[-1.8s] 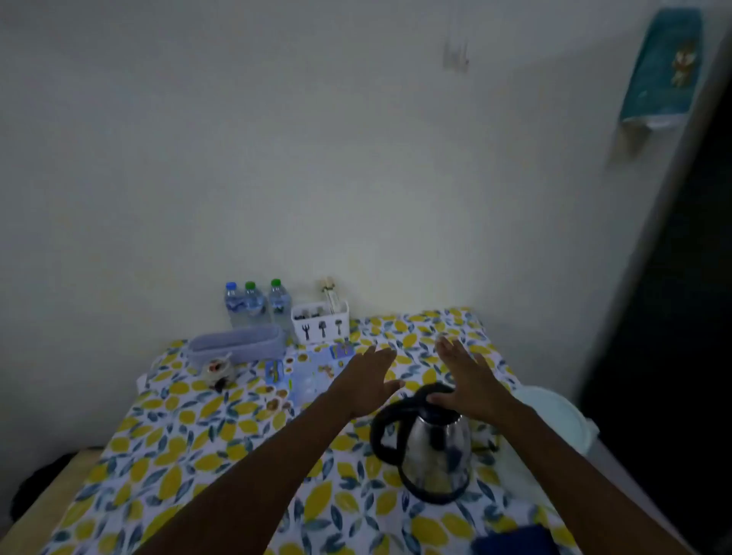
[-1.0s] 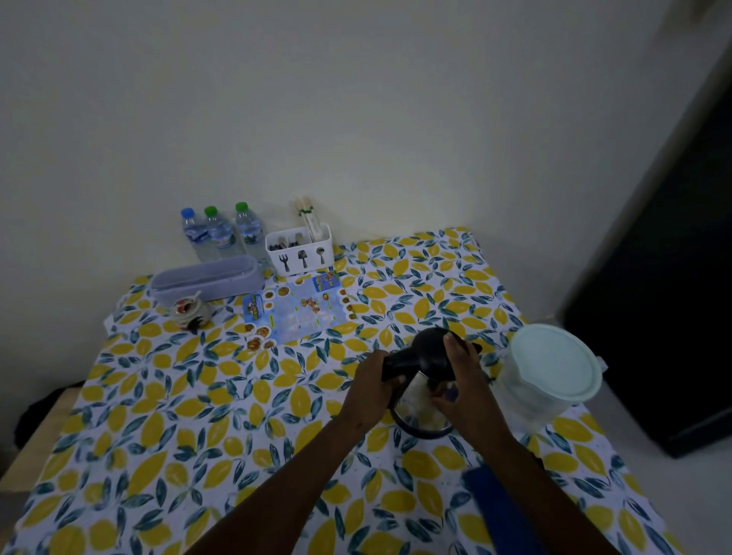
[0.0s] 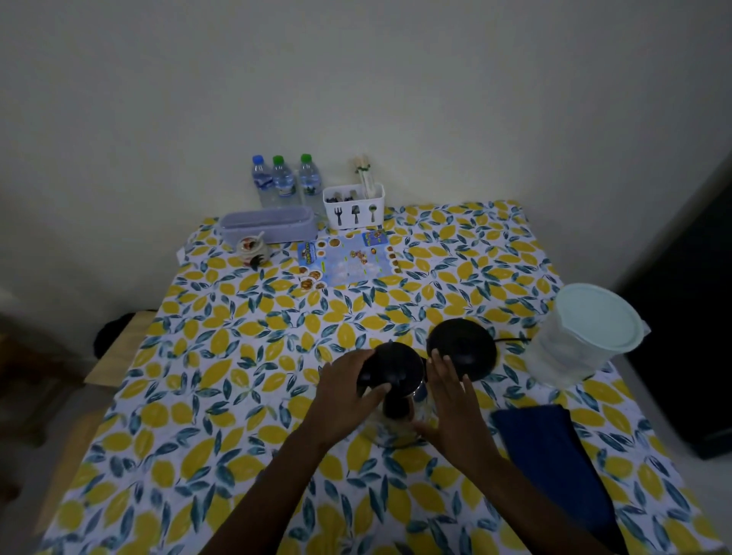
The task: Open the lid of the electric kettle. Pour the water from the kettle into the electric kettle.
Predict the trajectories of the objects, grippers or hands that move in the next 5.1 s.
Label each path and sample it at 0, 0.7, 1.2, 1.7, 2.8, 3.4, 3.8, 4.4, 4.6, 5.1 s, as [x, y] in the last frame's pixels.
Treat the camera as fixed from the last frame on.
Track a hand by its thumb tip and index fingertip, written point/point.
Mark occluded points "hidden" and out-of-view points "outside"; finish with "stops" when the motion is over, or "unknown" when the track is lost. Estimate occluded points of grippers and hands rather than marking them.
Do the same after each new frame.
steel electric kettle with black lid and handle: [397, 398] [395, 398] [387, 402] [414, 393] [383, 394] stops
clear plastic pitcher with mint lid: [583, 336] [583, 336] [583, 336] [583, 336] [587, 330] [577, 334] [556, 346] [501, 358] [487, 357] [482, 350]
left hand: [389, 381]/[375, 353] [365, 357]/[365, 334] [302, 369]/[295, 350] [428, 389]/[421, 358] [640, 359]/[605, 307] [623, 353]/[605, 311] [594, 381]/[592, 318] [530, 385]/[513, 319] [512, 377]/[480, 315] [507, 379]/[462, 311]
right hand: [406, 419]/[431, 361] [407, 425]/[430, 365] [408, 426]/[430, 367] [480, 444]/[509, 405] [644, 307]/[630, 311] [622, 321]/[619, 324] [616, 327]/[621, 333] [536, 319]/[542, 327] [508, 310]/[518, 316] [492, 301]/[499, 304]

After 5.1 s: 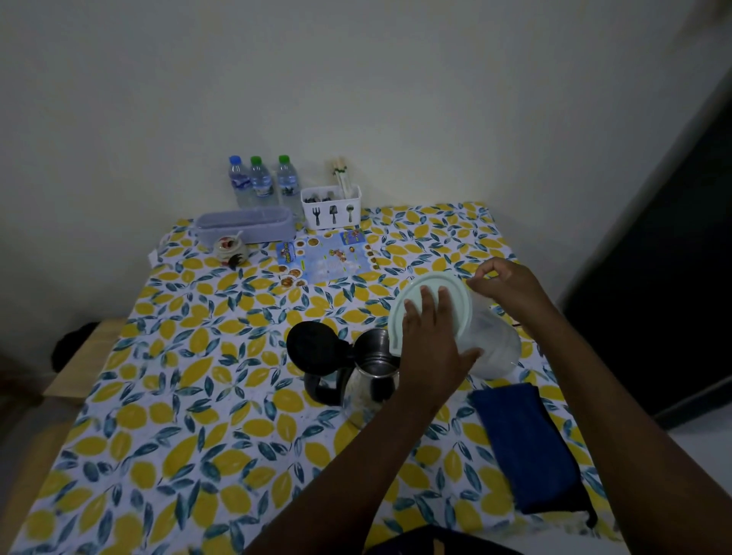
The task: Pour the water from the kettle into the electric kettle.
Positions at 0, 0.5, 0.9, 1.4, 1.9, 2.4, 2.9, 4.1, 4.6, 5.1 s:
clear plastic pitcher with mint lid: [460, 327] [462, 326] [460, 324] [461, 319] [458, 318] [457, 328] [505, 342] [552, 309] [553, 316] [553, 316]
left hand: [483, 349]/[441, 290] [479, 341]/[432, 291] [479, 339]/[428, 288] [478, 335]/[427, 285] [473, 335]/[424, 285] [479, 345]/[444, 287] [528, 364]/[516, 304] [578, 342]/[569, 299] [557, 339]/[556, 315] [456, 370]/[450, 347]
right hand: [467, 280]/[474, 282] [457, 279]/[465, 280] [456, 274]/[465, 275] [454, 271]/[465, 273] [452, 272]/[459, 273] [473, 281]/[478, 287] [540, 313]/[540, 321] [589, 297]/[583, 304] [601, 332]/[614, 317] [457, 410]/[477, 362]

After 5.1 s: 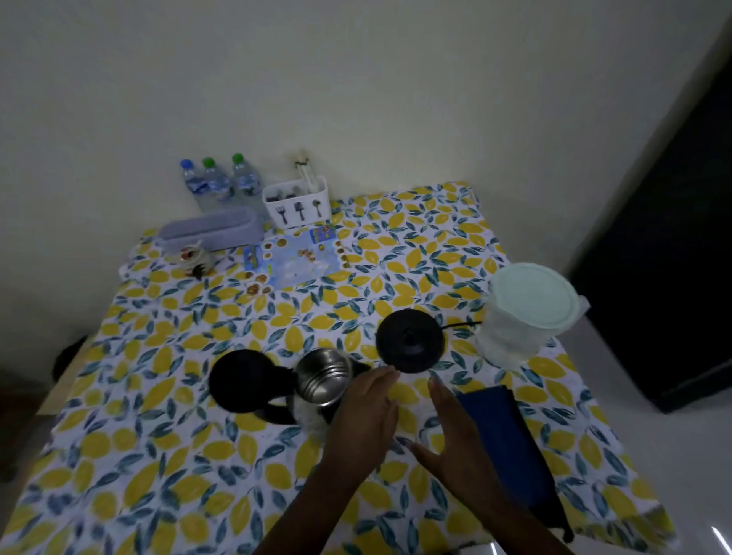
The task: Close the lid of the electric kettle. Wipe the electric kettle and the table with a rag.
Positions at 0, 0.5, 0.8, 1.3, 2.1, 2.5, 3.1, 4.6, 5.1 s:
steel electric kettle with black lid and handle: [317, 396] [317, 396] [344, 402] [353, 395] [323, 394] [323, 394] [323, 394] [329, 393] [341, 387]
dark blue rag: [514, 452] [514, 452] [514, 452] [514, 452] [504, 454] [494, 450] [443, 403] [375, 383] [338, 440]
left hand: [398, 396]/[397, 368] [251, 393]/[219, 361] [322, 382]/[312, 339] [342, 381]/[324, 344] [433, 416]/[430, 394] [452, 437]/[449, 416] [377, 387]/[378, 372] [320, 389]/[299, 367] [309, 396]/[299, 362]
right hand: [403, 439]/[431, 380] [345, 436]/[383, 374] [348, 458]/[386, 400] [344, 434]/[371, 370] [452, 458]/[471, 427] [480, 485]/[483, 445] [443, 392]/[438, 366] [373, 368]/[369, 361] [339, 434]/[375, 427]

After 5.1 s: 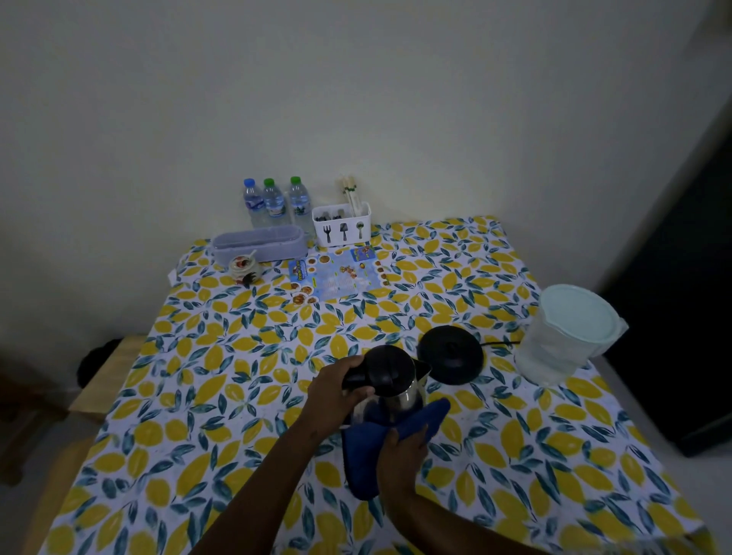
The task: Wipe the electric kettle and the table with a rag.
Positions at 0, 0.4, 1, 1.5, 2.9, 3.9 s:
steel electric kettle with black lid and handle: [392, 389] [384, 389] [378, 362] [374, 356] stops
dark blue rag: [383, 444] [400, 433] [453, 417] [447, 419] [398, 476] [450, 471]
left hand: [373, 389]/[361, 360] [371, 391]/[360, 363] [355, 356]/[340, 351] [343, 388]/[321, 367] [349, 506]/[317, 447] [371, 490]/[344, 446]
right hand: [394, 432]/[425, 429] [408, 420]/[429, 408] [449, 423]/[464, 398] [420, 429]/[428, 408] [415, 518]/[391, 500] [462, 511]/[446, 490]

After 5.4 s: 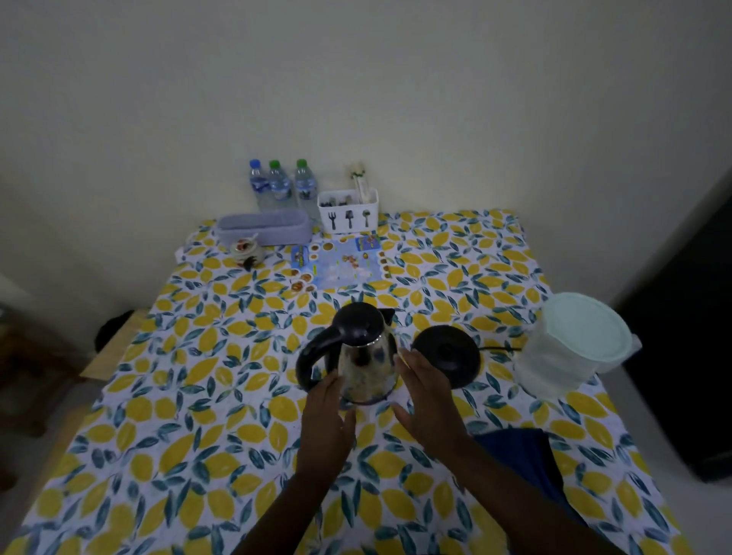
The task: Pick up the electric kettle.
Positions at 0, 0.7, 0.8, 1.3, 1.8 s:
steel electric kettle with black lid and handle: [361, 354] [358, 354] [360, 353] [439, 330] [444, 332]
left hand: [351, 403]/[336, 374] [343, 344]/[329, 347] [350, 344]/[337, 341] [426, 313]/[415, 305] [429, 311]/[421, 301]
right hand: [388, 401]/[396, 352] [366, 365]/[367, 312] [375, 361]/[376, 310] [442, 350]/[464, 293] [447, 346]/[469, 294]

